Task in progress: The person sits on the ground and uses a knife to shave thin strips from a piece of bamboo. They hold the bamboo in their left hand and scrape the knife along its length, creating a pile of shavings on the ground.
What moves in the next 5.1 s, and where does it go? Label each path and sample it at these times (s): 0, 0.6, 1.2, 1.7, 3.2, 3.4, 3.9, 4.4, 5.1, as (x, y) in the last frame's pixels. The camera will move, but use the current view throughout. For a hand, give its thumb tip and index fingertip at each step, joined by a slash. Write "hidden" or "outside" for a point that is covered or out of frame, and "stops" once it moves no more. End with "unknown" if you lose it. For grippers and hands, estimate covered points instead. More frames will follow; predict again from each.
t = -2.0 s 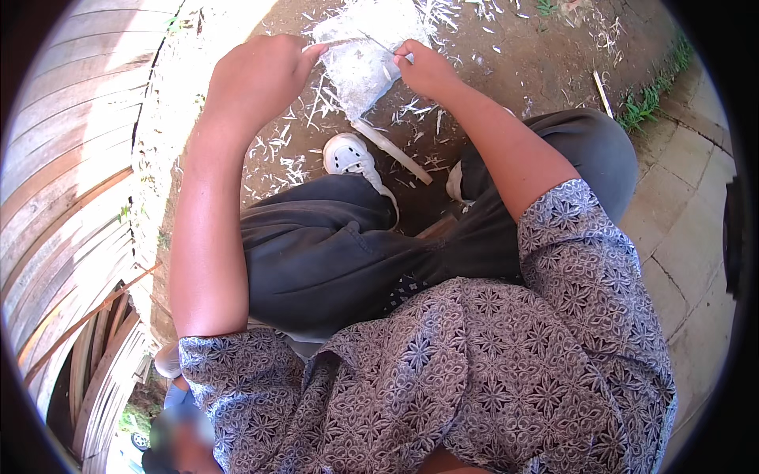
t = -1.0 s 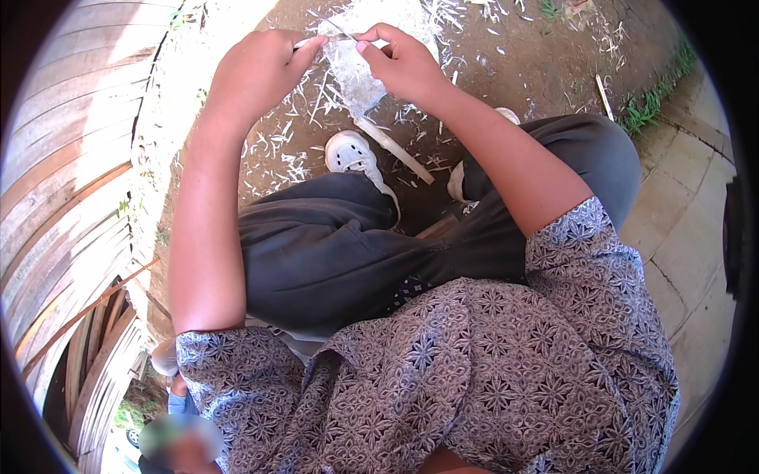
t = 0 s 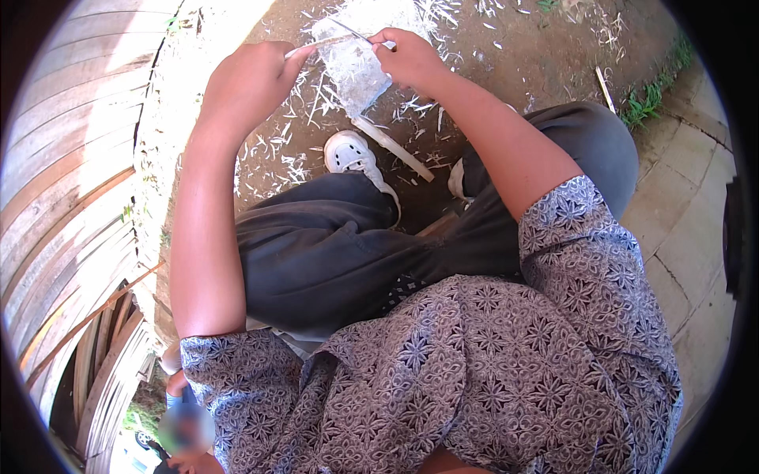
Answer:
small knife with metal blade: (364, 38) (354, 40) (383, 44) (371, 39) (383, 45) (388, 48) (350, 26) (376, 46) (370, 49)
thin pale bamboo strip: (320, 44) (319, 43) (317, 43) (317, 44) (325, 42) (319, 44) (323, 44) (339, 48) (340, 52)
left hand: (311, 48)/(277, 74) (306, 49)/(275, 75) (304, 48)/(271, 78) (306, 49)/(280, 77) (313, 44)/(284, 79) (305, 49)/(279, 84) (309, 55)/(292, 64) (330, 63)/(308, 79) (337, 70)/(313, 82)
right hand: (373, 49)/(370, 46) (366, 48)/(365, 48) (389, 56)/(393, 61) (383, 52)/(381, 48) (391, 54)/(392, 52) (396, 57)/(399, 55) (366, 42)/(359, 29) (398, 55)/(395, 48) (387, 56)/(389, 55)

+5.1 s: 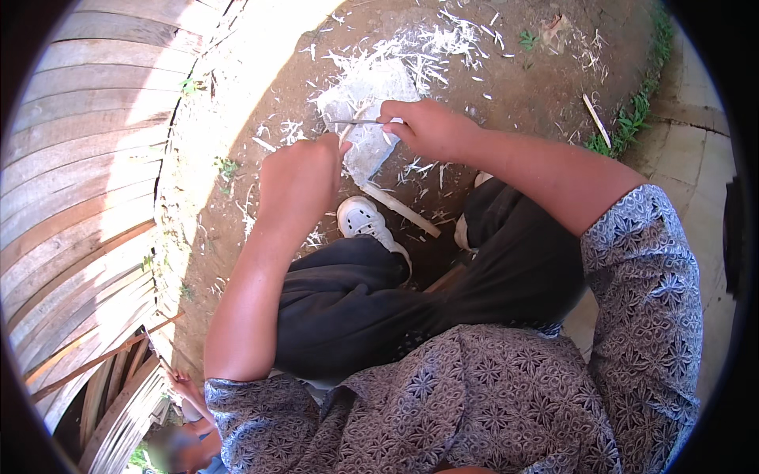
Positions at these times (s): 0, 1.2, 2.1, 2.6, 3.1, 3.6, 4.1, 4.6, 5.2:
small knife with metal blade: (372, 122) (366, 109) (353, 111) (382, 110) (349, 122) (352, 128) (357, 122) (341, 134) (351, 120)
thin pale bamboo strip: (346, 130) (340, 125) (339, 128) (342, 127) (333, 129) (332, 127) (332, 125) stops
left hand: (344, 148)/(325, 159) (333, 142)/(315, 157) (336, 141)/(315, 158) (342, 144)/(318, 158) (331, 137)/(323, 156) (326, 138)/(326, 150) (323, 137)/(321, 153) (326, 137)/(323, 156) (320, 132)/(319, 153)
right hand: (388, 128)/(390, 126) (382, 116)/(384, 114) (368, 118)/(368, 115) (396, 114)/(399, 113) (362, 130)/(350, 122) (365, 135)/(353, 127) (373, 131)/(365, 124) (357, 140)/(349, 132) (372, 128)/(368, 124)

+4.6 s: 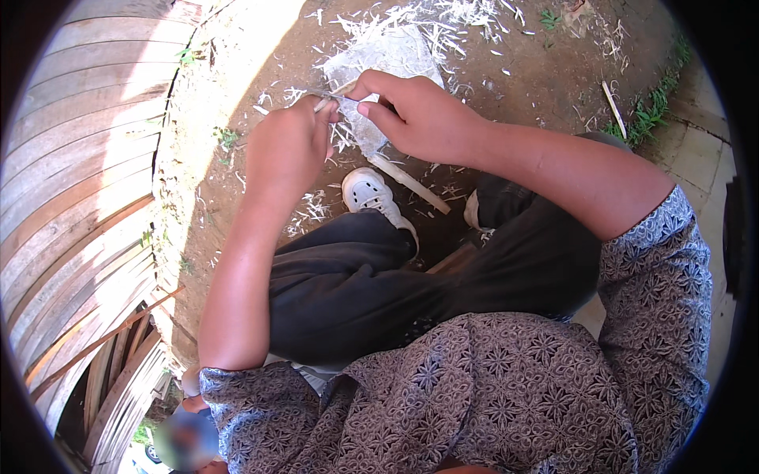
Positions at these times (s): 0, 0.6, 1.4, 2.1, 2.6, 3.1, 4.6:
small knife with metal blade: (349, 102) (359, 87) (348, 93) (351, 91) (405, 75) (375, 80) (355, 89)
right hand: (367, 109)/(357, 100) (382, 97)/(377, 92) (364, 101)/(358, 96) (364, 101)/(358, 94) (420, 84)/(418, 76) (397, 89)/(392, 82) (373, 92)/(373, 89)

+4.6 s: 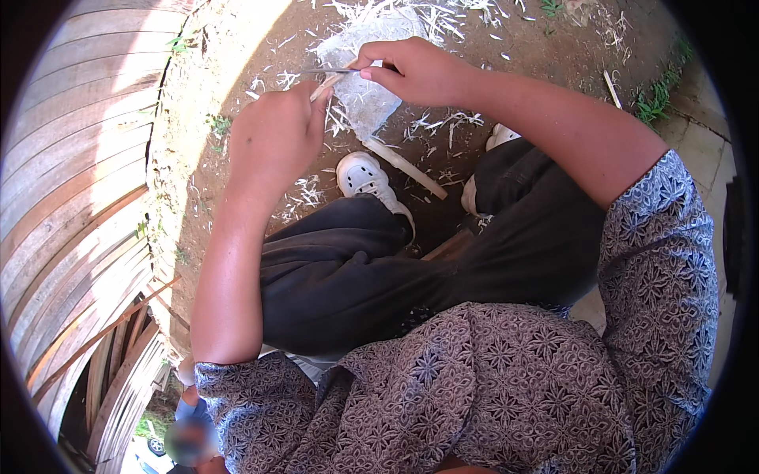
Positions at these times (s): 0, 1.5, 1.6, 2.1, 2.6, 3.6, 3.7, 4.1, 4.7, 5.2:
small knife with metal blade: (349, 71) (372, 60) (416, 56) (352, 67) (353, 51) (333, 69) (334, 75) (334, 73) (338, 74) (323, 69)
thin pale bamboo strip: (331, 81) (329, 71) (332, 68) (324, 75) (325, 72) (318, 71) (319, 72) (316, 59) stops
left hand: (325, 94)/(308, 103) (312, 85)/(296, 104) (312, 83)/(297, 102) (315, 85)/(299, 100) (309, 84)/(296, 104) (300, 85)/(301, 85) (301, 85)/(307, 88) (285, 65)/(292, 81) (285, 65)/(277, 78) (296, 69)/(286, 85)
right hand: (368, 73)/(367, 71) (388, 63)/(388, 61) (416, 58)/(417, 55) (362, 72)/(362, 68) (368, 54)/(367, 54) (348, 79)/(347, 72) (343, 86)/(342, 79) (344, 85)/(342, 72) (349, 86)/(344, 76) (335, 82)/(329, 69)

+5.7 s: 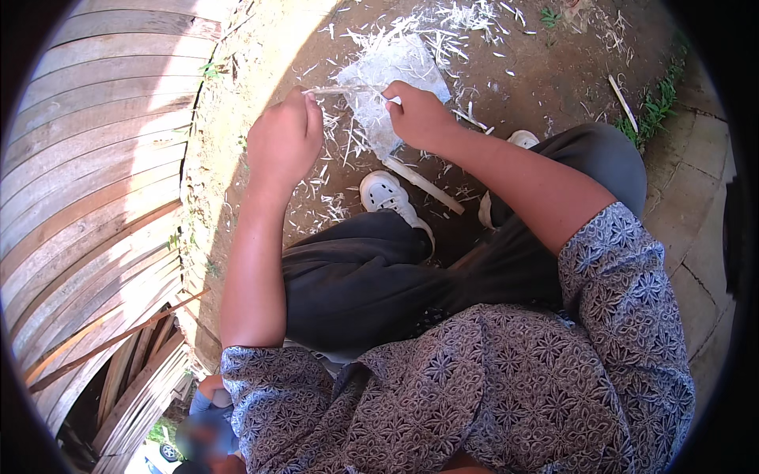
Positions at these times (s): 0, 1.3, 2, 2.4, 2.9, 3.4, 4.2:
small knife with metal blade: (382, 95) (327, 90) (332, 89) (347, 95) (384, 73) (338, 92) (388, 60)
thin pale bamboo strip: (340, 90) (325, 90) (325, 89) (326, 91) (335, 89) (328, 91) (353, 91)
left hand: (311, 97)/(303, 110) (318, 99)/(311, 106) (318, 101)/(311, 103) (303, 97)/(300, 107) (300, 93)/(295, 110) (311, 93)/(306, 105) (333, 103)/(323, 111)
right hand: (384, 103)/(381, 97) (337, 102)/(336, 96) (344, 99)/(343, 98) (357, 107)/(358, 103) (380, 86)/(382, 91) (358, 102)/(362, 95) (372, 75)/(382, 80)

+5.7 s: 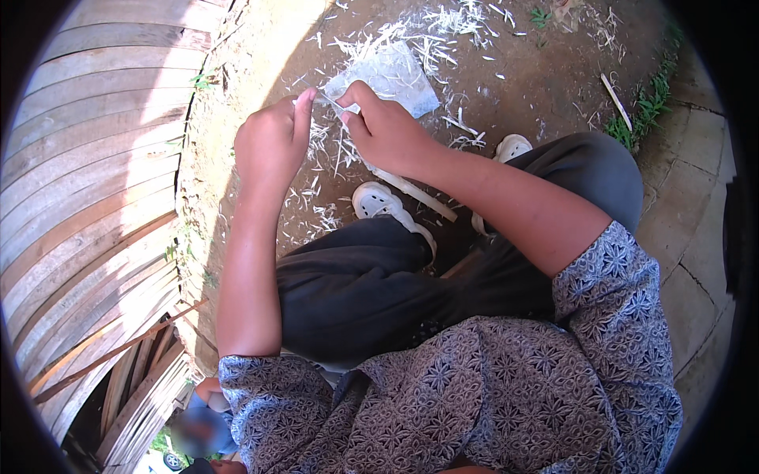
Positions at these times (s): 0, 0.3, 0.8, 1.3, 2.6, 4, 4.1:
small knife with metal blade: (336, 107) (391, 103) (357, 100) (327, 100) (357, 99) (375, 92) (343, 91)
left hand: (311, 92)/(293, 123) (314, 92)/(296, 122) (294, 95)/(283, 106) (299, 104)/(292, 112) (302, 103)/(296, 108) (293, 102)/(288, 106) (294, 101)/(289, 106)
right hand: (348, 116)/(348, 104) (394, 110)/(398, 103) (365, 111)/(369, 103) (340, 114)/(341, 105) (376, 108)/(379, 104) (381, 104)/(385, 99) (350, 104)/(354, 98)

